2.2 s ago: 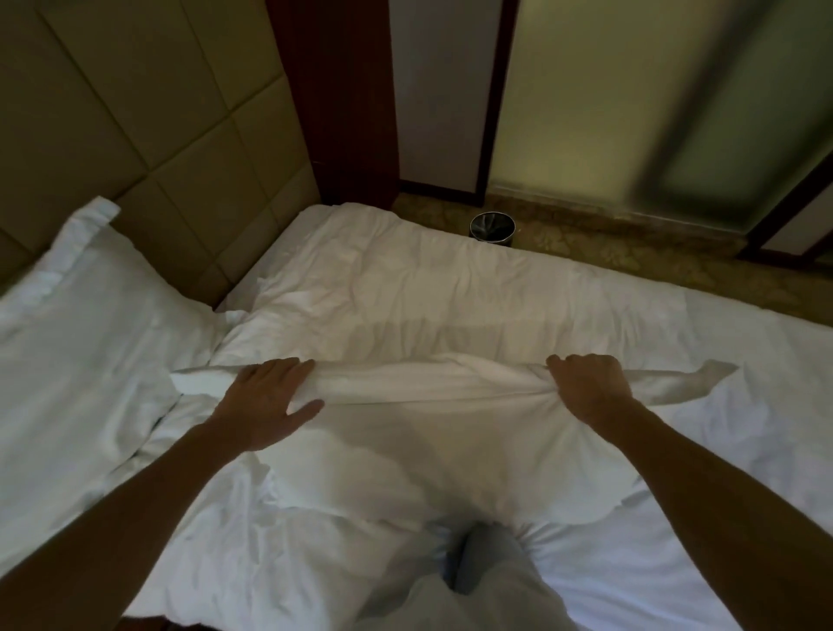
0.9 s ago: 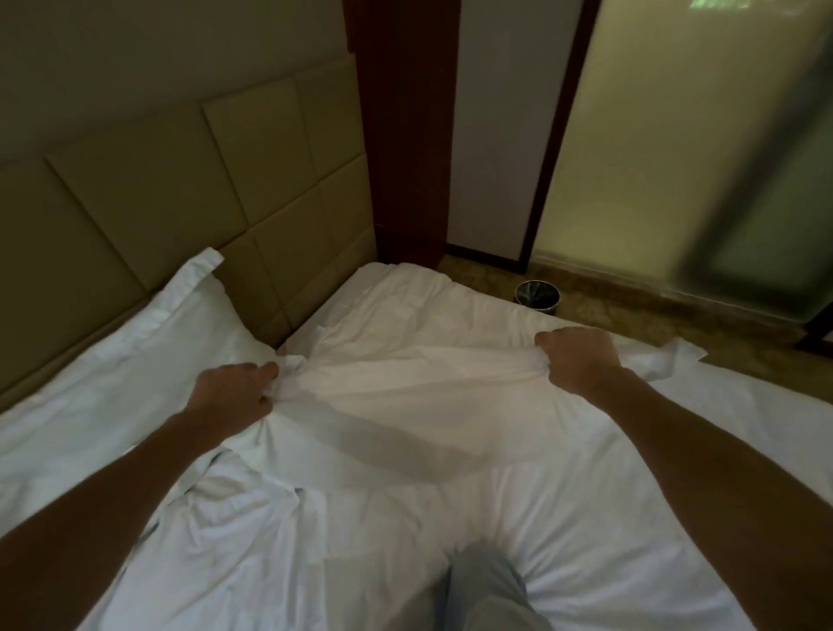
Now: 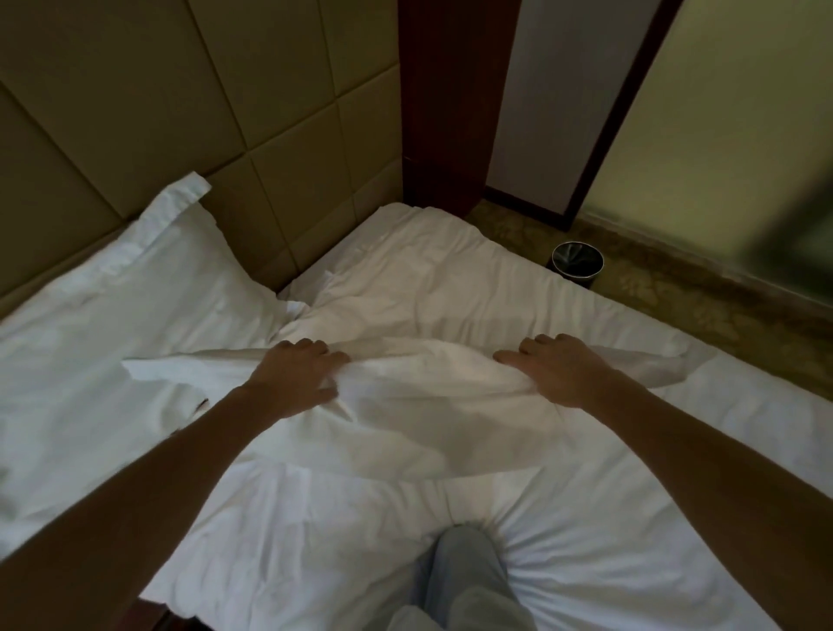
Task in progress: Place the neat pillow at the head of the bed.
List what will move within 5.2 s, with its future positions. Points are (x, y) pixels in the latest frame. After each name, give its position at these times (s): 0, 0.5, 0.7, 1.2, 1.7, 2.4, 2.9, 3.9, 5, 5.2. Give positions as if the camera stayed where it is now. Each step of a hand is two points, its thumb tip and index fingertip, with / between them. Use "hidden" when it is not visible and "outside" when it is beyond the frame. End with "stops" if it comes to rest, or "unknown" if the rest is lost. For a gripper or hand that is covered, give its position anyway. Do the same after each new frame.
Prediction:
white pillow: (410, 406) (418, 392) (424, 394) (425, 362) (457, 347) (416, 285) (349, 216) (327, 149) (325, 171) (320, 171)
left hand: (338, 388)/(346, 353) (329, 365)/(316, 344) (300, 383)/(291, 354) (285, 344)/(286, 319) (316, 322)/(315, 302) (294, 230)/(295, 216) (262, 178)/(266, 173) (229, 149)/(216, 140) (245, 188)/(234, 171) (250, 207)/(227, 162)
right hand: (532, 373)/(495, 344) (532, 331)/(518, 315) (533, 350)/(529, 325) (541, 293)/(536, 279) (533, 289)/(529, 272) (526, 224)/(521, 217) (472, 140)/(470, 134) (390, 80)/(384, 75) (376, 142)/(351, 118) (370, 151)/(352, 126)

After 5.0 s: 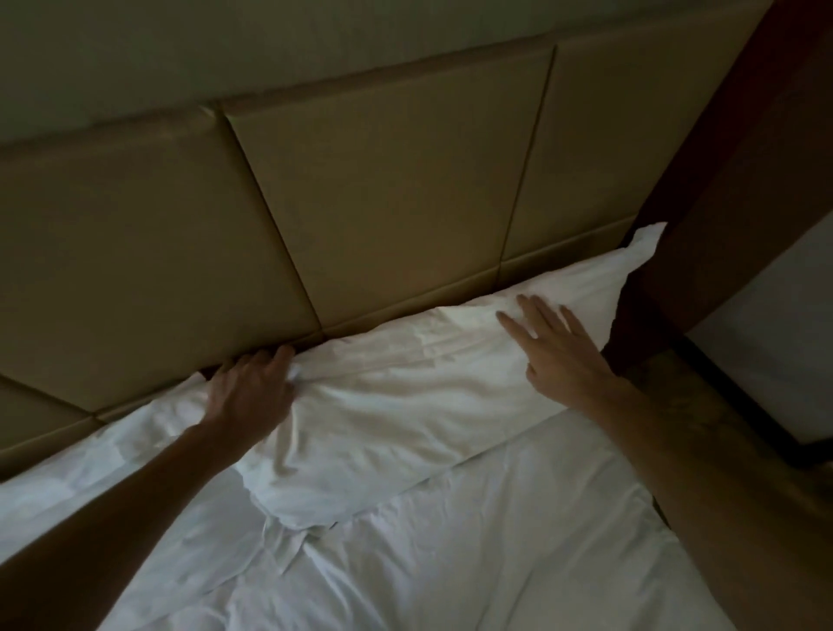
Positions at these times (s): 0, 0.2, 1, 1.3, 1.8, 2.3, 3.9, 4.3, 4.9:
white pillow: (423, 397) (413, 397) (420, 386) (402, 400) (402, 398) (412, 383) (429, 378) (449, 373) (448, 386)
left hand: (288, 391)/(286, 358) (278, 428)/(275, 351) (284, 518)/(286, 514) (278, 438)/(265, 469) (270, 409)/(266, 422) (421, 428)/(409, 437) (505, 237)/(552, 198) (509, 235)/(556, 201) (498, 245)/(538, 204)
right hand: (533, 364)/(508, 313) (516, 374)/(504, 322) (407, 389)/(402, 359) (382, 395)/(393, 374) (400, 425)/(414, 394) (460, 419)/(466, 383) (544, 319)/(547, 328) (576, 310)/(567, 313) (569, 311)/(603, 280)

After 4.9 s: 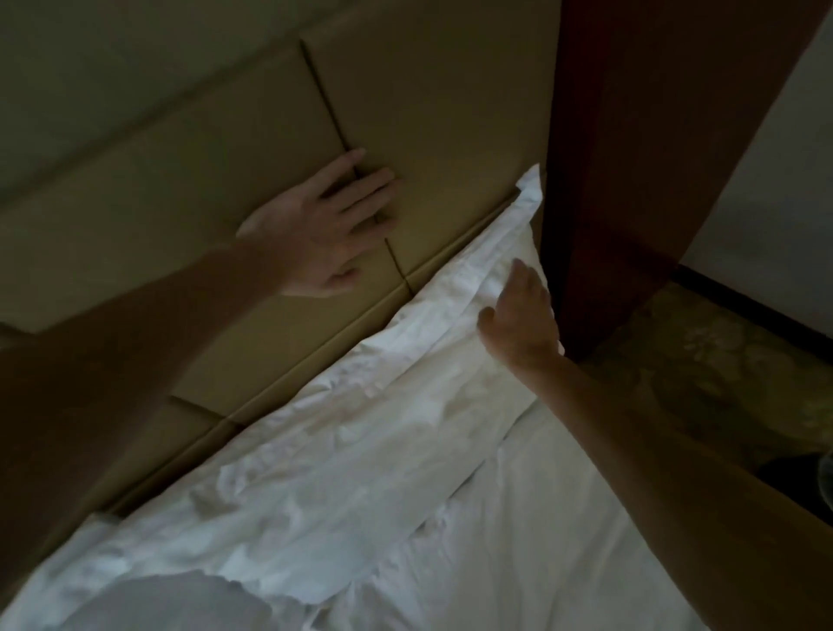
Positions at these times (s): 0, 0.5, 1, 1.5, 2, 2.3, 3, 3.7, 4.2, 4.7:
white pillow: (377, 436) (422, 399) (443, 383) (403, 426) (388, 438) (384, 443) (454, 385) (428, 387) (405, 384) (405, 384)
left hand: (366, 274)/(396, 212) (218, 521)/(229, 461) (215, 532)/(205, 477) (312, 309)/(333, 254) (343, 277)/(376, 222) (344, 280)/(375, 224) (179, 536)/(170, 503) (116, 550)/(128, 508) outside outside
right hand: (487, 311)/(516, 264) (399, 391)/(374, 354) (315, 433)/(280, 409) (434, 351)/(418, 308) (481, 247)/(497, 233) (488, 250)/(518, 218) (277, 495)/(274, 441) (237, 581)/(274, 500) outside outside

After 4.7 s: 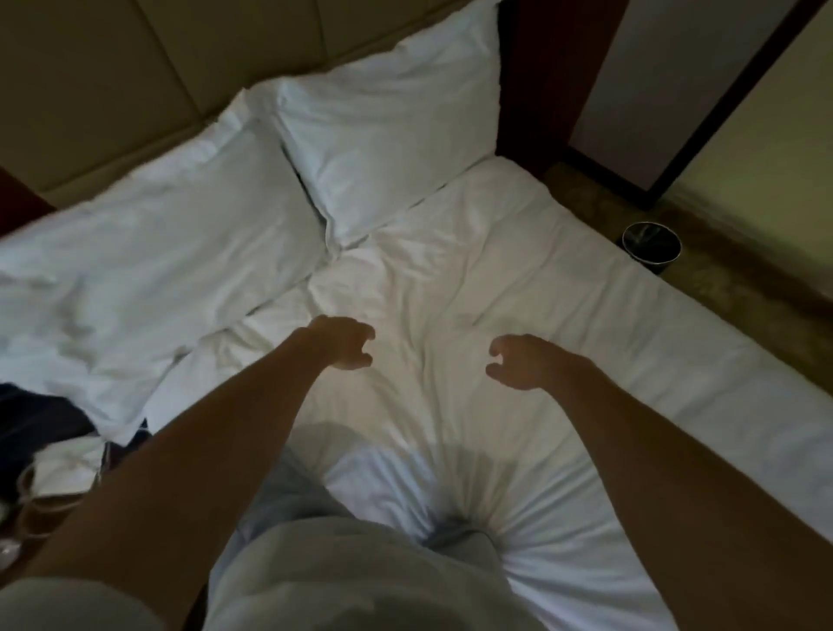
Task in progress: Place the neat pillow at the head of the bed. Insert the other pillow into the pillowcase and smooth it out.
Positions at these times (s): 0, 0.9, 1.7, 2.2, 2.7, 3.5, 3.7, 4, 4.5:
left hand: (371, 358)/(372, 334) outside outside outside outside unknown
right hand: (488, 367)/(496, 354) outside outside outside outside unknown

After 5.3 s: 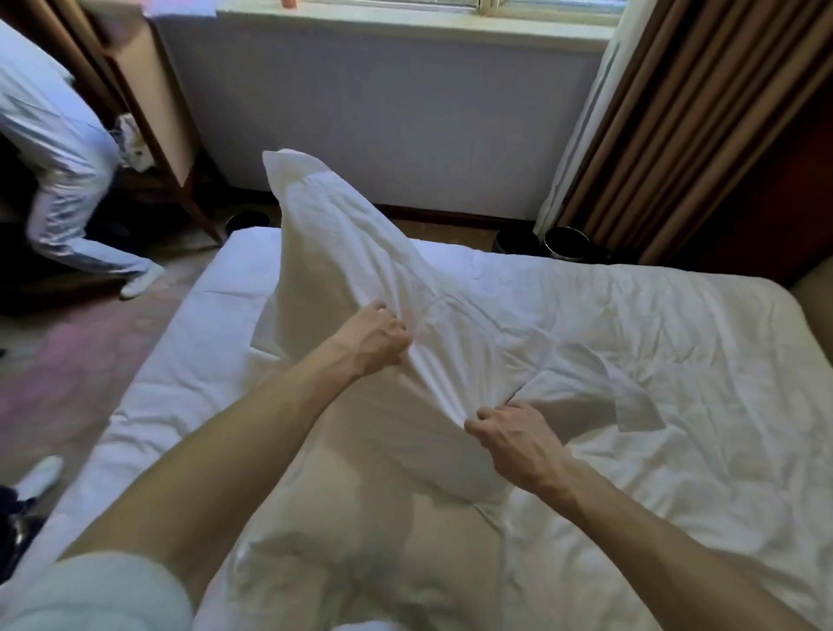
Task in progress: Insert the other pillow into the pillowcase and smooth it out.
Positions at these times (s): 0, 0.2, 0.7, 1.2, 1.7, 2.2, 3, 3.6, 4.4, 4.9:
white pillow: (429, 345) (415, 358) (386, 393) (389, 390) (408, 384) (521, 402) outside outside outside outside
left hand: (395, 352)/(393, 346) (377, 371)/(376, 370) (326, 442)/(324, 443) (314, 372)/(325, 331) (307, 289)/(307, 295) (486, 260)/(491, 259) outside outside (650, 531)/(647, 515) (599, 440)/(595, 443)
right hand: (502, 448)/(484, 447) (487, 456)/(462, 459) (399, 410)/(386, 385) (455, 381)/(438, 383) (510, 361)/(498, 359) (785, 359)/(782, 367) outside outside (751, 604)/(728, 579) (758, 582)/(719, 530)

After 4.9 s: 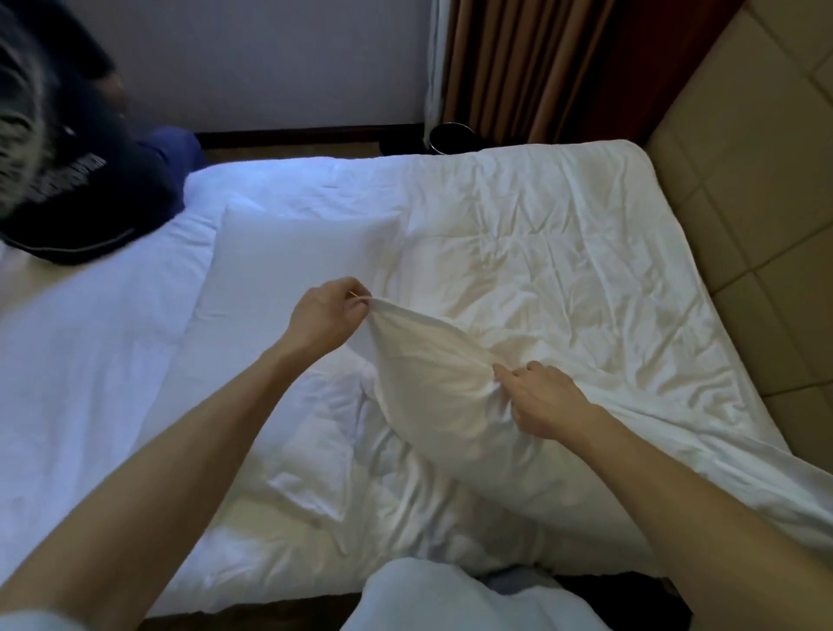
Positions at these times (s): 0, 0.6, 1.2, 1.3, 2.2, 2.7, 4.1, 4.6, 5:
white pillow: (560, 455) (560, 436) (570, 432) (582, 436) (628, 439) (602, 432) (576, 409) (706, 405) outside
left hand: (361, 301)/(366, 307) (432, 315)/(430, 296) (619, 398)/(600, 382) (646, 402)/(622, 387) (624, 378)/(611, 373) (589, 386)/(601, 355) (495, 290)/(500, 293) (625, 238)/(635, 245) (826, 225)/(832, 233)
right hand: (520, 394)/(499, 361) (513, 391)/(483, 352) (739, 471)/(722, 420) (799, 493)/(784, 439) outside (672, 434)/(679, 414) (794, 452)/(795, 446) outside outside

